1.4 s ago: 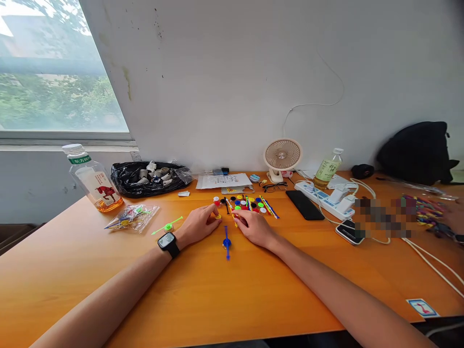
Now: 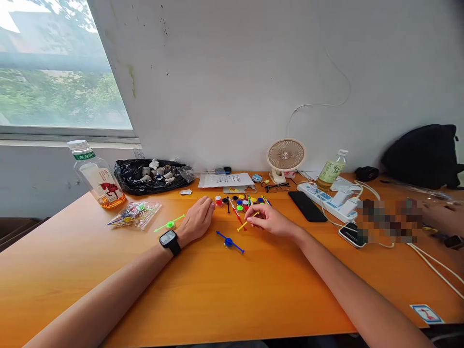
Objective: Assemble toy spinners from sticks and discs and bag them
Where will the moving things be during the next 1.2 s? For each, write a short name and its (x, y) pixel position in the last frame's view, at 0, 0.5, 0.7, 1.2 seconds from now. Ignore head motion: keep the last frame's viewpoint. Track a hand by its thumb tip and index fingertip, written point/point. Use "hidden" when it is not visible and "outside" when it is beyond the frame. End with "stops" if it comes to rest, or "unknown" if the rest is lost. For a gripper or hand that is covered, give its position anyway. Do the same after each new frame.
blue spinner: (228, 242) (219, 247) (211, 245) hidden
yellow stick: (247, 221) (237, 233) (229, 223) (246, 209)
left hand: (214, 205)/(215, 211) (214, 204)/(213, 209) (226, 228)/(217, 214) (206, 215)/(206, 213)
right hand: (245, 220)/(247, 221) (233, 231)/(233, 229) (229, 223)/(230, 222) (245, 209)/(242, 206)

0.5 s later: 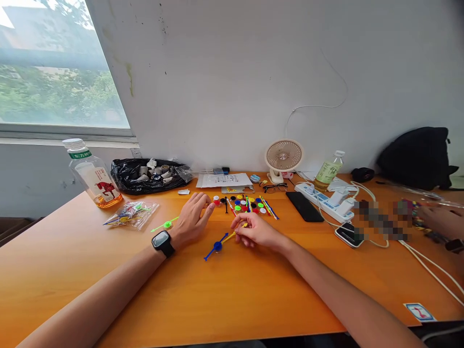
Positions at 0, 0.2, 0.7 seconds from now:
yellow stick: (235, 233) (227, 223) (244, 209)
left hand: (213, 203)/(211, 209) (224, 228)/(215, 214) (205, 215)/(204, 213)
right hand: (231, 231)/(231, 229) (227, 223)/(228, 222) (243, 209)/(241, 206)

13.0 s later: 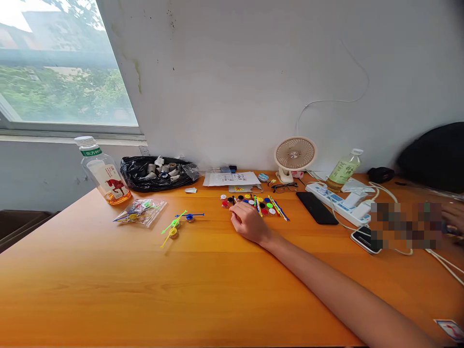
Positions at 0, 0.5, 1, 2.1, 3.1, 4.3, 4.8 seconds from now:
red disc: (225, 204) (233, 226) (233, 226) (236, 235) stops
red stick: hidden hidden (246, 220) (238, 232) (236, 235) stops
right hand: (235, 214)/(228, 216) (246, 237)/(240, 242) (259, 226)/(253, 220) (242, 234)/(240, 228) (248, 216)/(247, 227) (253, 217)/(253, 223) (252, 220)/(254, 229)

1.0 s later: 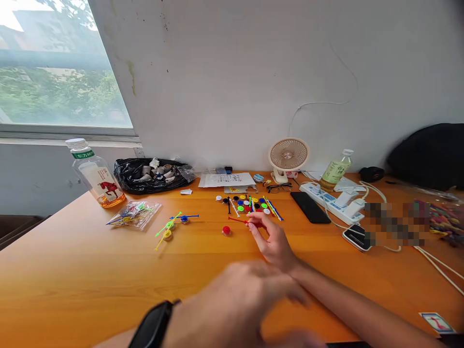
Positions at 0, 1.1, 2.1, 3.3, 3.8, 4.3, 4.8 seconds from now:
red stick: (240, 220) (232, 232) (230, 236) stops
left hand: (318, 346)/outside (232, 241)/(236, 234) (217, 224)/(223, 212) (215, 217)/(214, 223) (214, 223)/(218, 227) (215, 227)/(219, 223) (214, 228)/(217, 227)
right hand: (253, 226)/(247, 220) (236, 234)/(235, 228) (242, 216)/(241, 227) (247, 217)/(248, 223) (247, 220)/(249, 229) (246, 222)/(247, 230) (246, 223)/(245, 228)

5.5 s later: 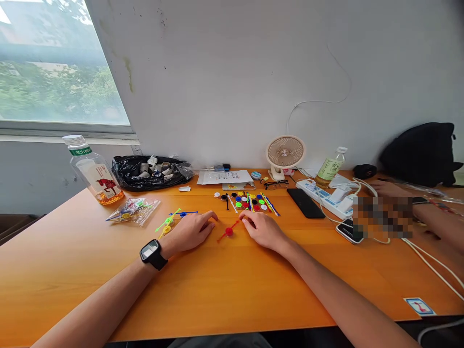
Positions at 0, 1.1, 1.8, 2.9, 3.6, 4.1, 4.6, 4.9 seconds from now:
white stick: (233, 203) (233, 203) (233, 203) (244, 238) (229, 234) stops
left hand: (213, 222)/(217, 221) (214, 223)/(216, 222) (214, 221)/(223, 217) (230, 245)/(236, 239) (227, 236)/(225, 232) (220, 231)/(218, 235) stops
right hand: (245, 219)/(239, 220) (247, 219)/(239, 220) (247, 220)/(239, 220) (242, 222)/(233, 222) (239, 230)/(241, 231) (240, 228)/(240, 230) (241, 228)/(240, 231) (235, 231)/(232, 230)

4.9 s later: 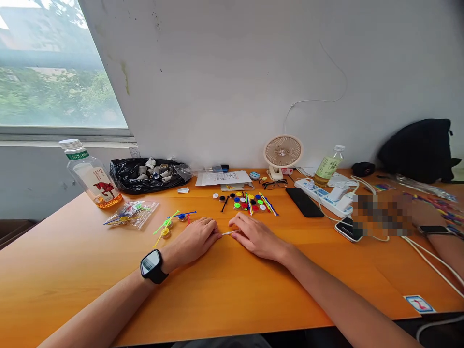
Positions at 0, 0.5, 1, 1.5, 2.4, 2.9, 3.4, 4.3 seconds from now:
white stick: (228, 233) (231, 220) (222, 199) (211, 190) (210, 206) (215, 234) (219, 216) (216, 214)
white disc: (215, 195) (215, 195) (215, 195) (215, 195) (215, 204) (215, 219) stops
left hand: (221, 234)/(216, 238) (223, 226)/(222, 225) (212, 209)/(213, 212) (206, 201)/(209, 200) (199, 216)/(200, 220) (199, 243)/(201, 251) (203, 217)/(205, 222) (209, 216)/(211, 221)
right hand: (233, 232)/(231, 231) (232, 220)/(235, 221) (231, 220)/(231, 223) (228, 226)/(229, 235) (226, 231)/(229, 237) (230, 225)/(226, 219) (231, 223)/(228, 215) (227, 228)/(225, 219)

